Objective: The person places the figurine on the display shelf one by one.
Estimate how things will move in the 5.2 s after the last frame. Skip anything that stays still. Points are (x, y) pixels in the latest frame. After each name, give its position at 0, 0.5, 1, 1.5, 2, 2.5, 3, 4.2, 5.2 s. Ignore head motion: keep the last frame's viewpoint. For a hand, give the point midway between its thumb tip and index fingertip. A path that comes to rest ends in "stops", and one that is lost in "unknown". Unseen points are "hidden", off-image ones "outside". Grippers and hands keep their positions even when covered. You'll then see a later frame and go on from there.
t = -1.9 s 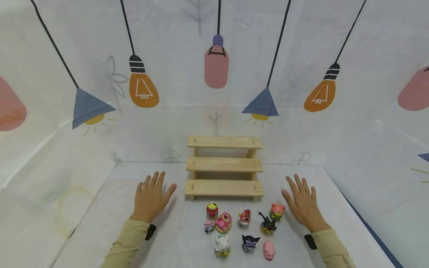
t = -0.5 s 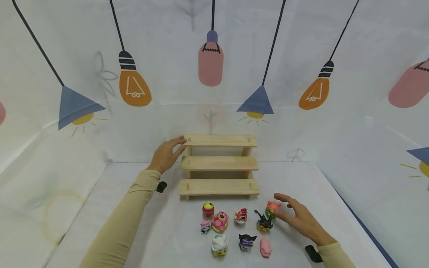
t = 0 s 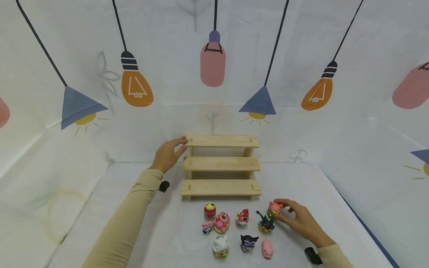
pink-hooded green and yellow figurine: (274, 209) (269, 194) (242, 168) (218, 148) (203, 135) stops
right hand: (276, 212) (270, 195) (242, 171) (217, 148) (201, 135) (199, 133) (200, 132) (246, 169) (274, 215)

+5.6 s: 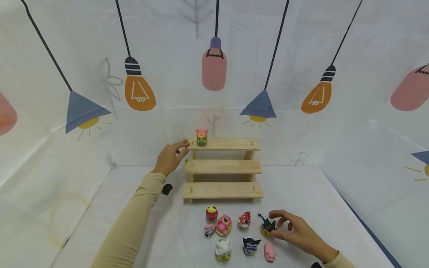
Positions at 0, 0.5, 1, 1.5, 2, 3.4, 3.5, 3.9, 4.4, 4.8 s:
black-hooded yellow figurine: (267, 226) (268, 226) (268, 225) (270, 224) (270, 217) (236, 163) (234, 160) (226, 145) (221, 139) (220, 139)
right hand: (272, 227) (271, 230) (271, 231) (273, 229) (273, 221) (238, 166) (236, 162) (227, 147) (222, 141) (221, 138)

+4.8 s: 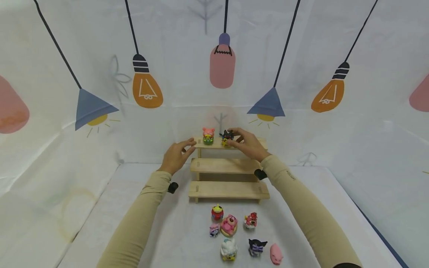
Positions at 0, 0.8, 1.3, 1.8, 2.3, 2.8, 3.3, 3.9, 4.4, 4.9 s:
red and white bear figurine: (250, 220) (250, 220) (250, 220) (250, 220) (250, 220) (251, 220) (251, 220) (252, 220) (259, 217) (263, 205)
right hand: (228, 137) (239, 138) (253, 162) (261, 190) (259, 211) (253, 223) (253, 223) (254, 224) (261, 221) (266, 207)

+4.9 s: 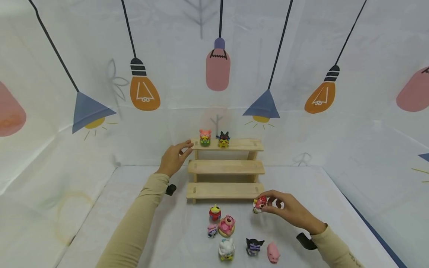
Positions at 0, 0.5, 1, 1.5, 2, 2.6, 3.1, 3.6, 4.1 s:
red and white bear figurine: (259, 204) (256, 193) (251, 179) (246, 156) (241, 139) stops
right hand: (263, 206) (259, 194) (254, 180) (249, 157) (242, 139) (240, 136) (241, 134) (243, 134) (255, 138)

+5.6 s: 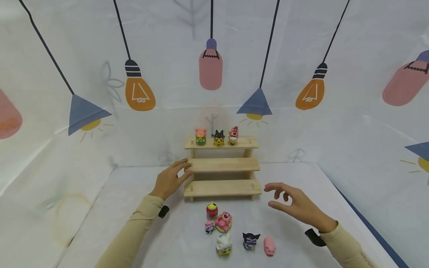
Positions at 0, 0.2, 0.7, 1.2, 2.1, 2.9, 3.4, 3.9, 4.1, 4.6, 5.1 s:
pink pig figurine: (269, 246) (269, 246) (269, 246) (270, 246) (270, 234) (244, 195) (218, 176) (203, 164) stops
right hand: (269, 199) (271, 215) (272, 241) (271, 250) (271, 236) (245, 197) (218, 178) (201, 165) (197, 165) (197, 165) (204, 167)

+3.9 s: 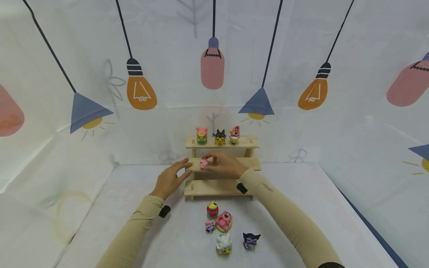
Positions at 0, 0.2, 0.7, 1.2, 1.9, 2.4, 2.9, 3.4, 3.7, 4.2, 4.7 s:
right hand: (202, 165) (198, 165) (198, 165) (205, 167) (227, 194) (249, 198) (268, 213) (257, 238) (255, 241) stops

